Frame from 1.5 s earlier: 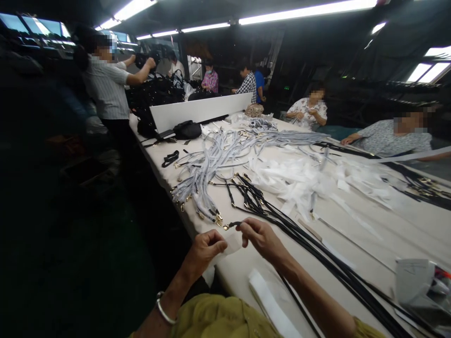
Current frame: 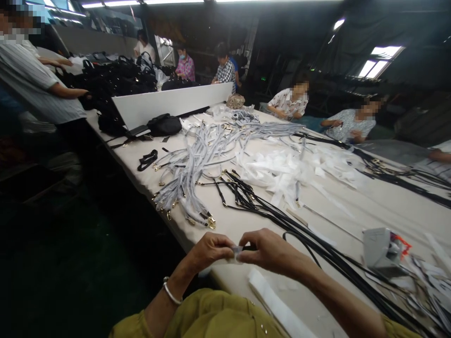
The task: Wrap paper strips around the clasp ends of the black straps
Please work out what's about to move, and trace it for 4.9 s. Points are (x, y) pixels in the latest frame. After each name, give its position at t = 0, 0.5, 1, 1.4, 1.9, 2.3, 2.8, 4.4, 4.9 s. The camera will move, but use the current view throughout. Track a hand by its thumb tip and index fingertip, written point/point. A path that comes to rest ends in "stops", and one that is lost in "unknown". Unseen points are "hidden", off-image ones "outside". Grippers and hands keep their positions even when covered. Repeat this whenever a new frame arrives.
black strap with gold clasps: (300, 241) (257, 244) (274, 259) (248, 253) (280, 263) (221, 309) (265, 336) (237, 290) (247, 265)
white paper sleeve strip: (233, 253) (240, 245) (243, 234) (232, 236) (205, 254) (201, 304) (204, 297) hidden hidden
left hand: (234, 255)/(236, 253) (237, 250)/(241, 246) (241, 236)/(236, 237) (233, 235)/(231, 241) (216, 262)/(217, 271) (194, 297)/(197, 305) (197, 293)/(200, 303) (221, 275)/(228, 276) (166, 279)/(170, 277)
right hand: (242, 256)/(243, 253) (261, 251)/(255, 250) (251, 246)/(248, 246) (249, 263)/(235, 245) (226, 270)/(222, 264) (220, 318)/(222, 307) (214, 312)/(215, 315) (238, 297)/(241, 299) (313, 253)/(311, 254)

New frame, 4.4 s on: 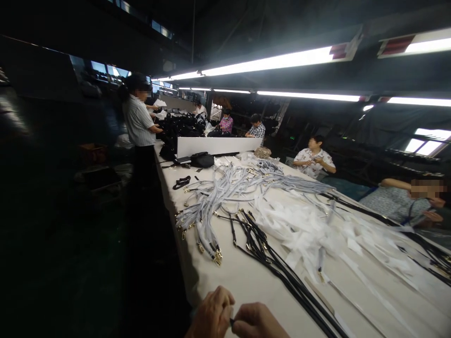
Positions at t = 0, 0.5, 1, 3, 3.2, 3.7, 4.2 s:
black strap with gold clasps: (233, 324) (248, 297) (220, 249) (222, 196) (234, 191) stops
white paper sleeve strip: hidden hidden (148, 281) (222, 196) (234, 191) stops
black strap with gold clasps: hidden hidden hidden (278, 263) (278, 263) (291, 274) (290, 281)
left hand: (220, 304)/(226, 310) (173, 285)/(176, 286) (166, 261)/(168, 265) unknown
right hand: (232, 335)/outside (317, 309)/(316, 310) (274, 239)/(283, 252) (232, 259)/(231, 253) (251, 311)/(249, 299) outside (289, 305)/(292, 284)

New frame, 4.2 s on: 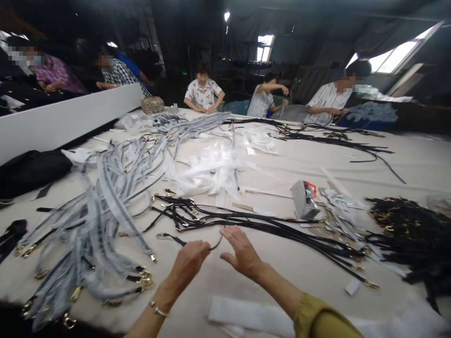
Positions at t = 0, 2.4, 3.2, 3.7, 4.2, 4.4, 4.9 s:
black strap with gold clasps: (217, 243) outside outside outside outside outside outside
white paper sleeve strip: (282, 317) hidden outside outside outside outside outside
left hand: (204, 247)/(205, 250) outside (157, 337)/(155, 331) (158, 327)/outside outside outside/(144, 333) outside
right hand: (226, 254)/(222, 235) (203, 291)/(206, 288) outside/(165, 331) (161, 310)/(176, 323) outside outside outside

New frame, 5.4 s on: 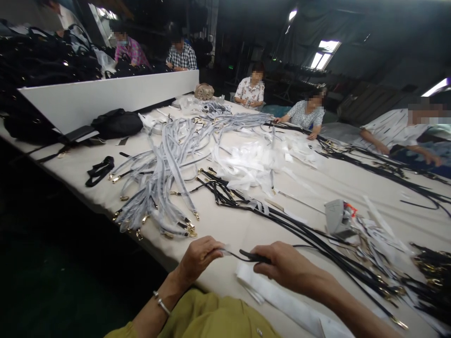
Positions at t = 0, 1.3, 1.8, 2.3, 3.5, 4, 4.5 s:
black strap with gold clasps: (282, 253) (270, 265) (273, 259) (276, 253) (346, 326) (343, 319) (346, 334)
white paper sleeve strip: (228, 251) (223, 258) (227, 265) (231, 274) (233, 275) hidden hidden
left hand: (222, 252)/(224, 249) (221, 268)/(223, 269) unknown

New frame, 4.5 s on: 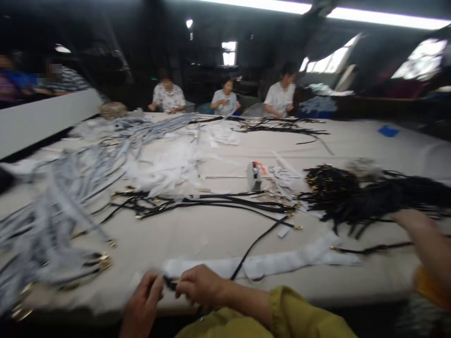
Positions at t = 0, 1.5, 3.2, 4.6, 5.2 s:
black strap with gold clasps: (238, 268) (182, 271) (44, 290) outside (31, 294)
white paper sleeve strip: hidden outside hidden outside (31, 294)
right hand: (178, 291)/(175, 300) outside (2, 229)/(54, 220) unknown

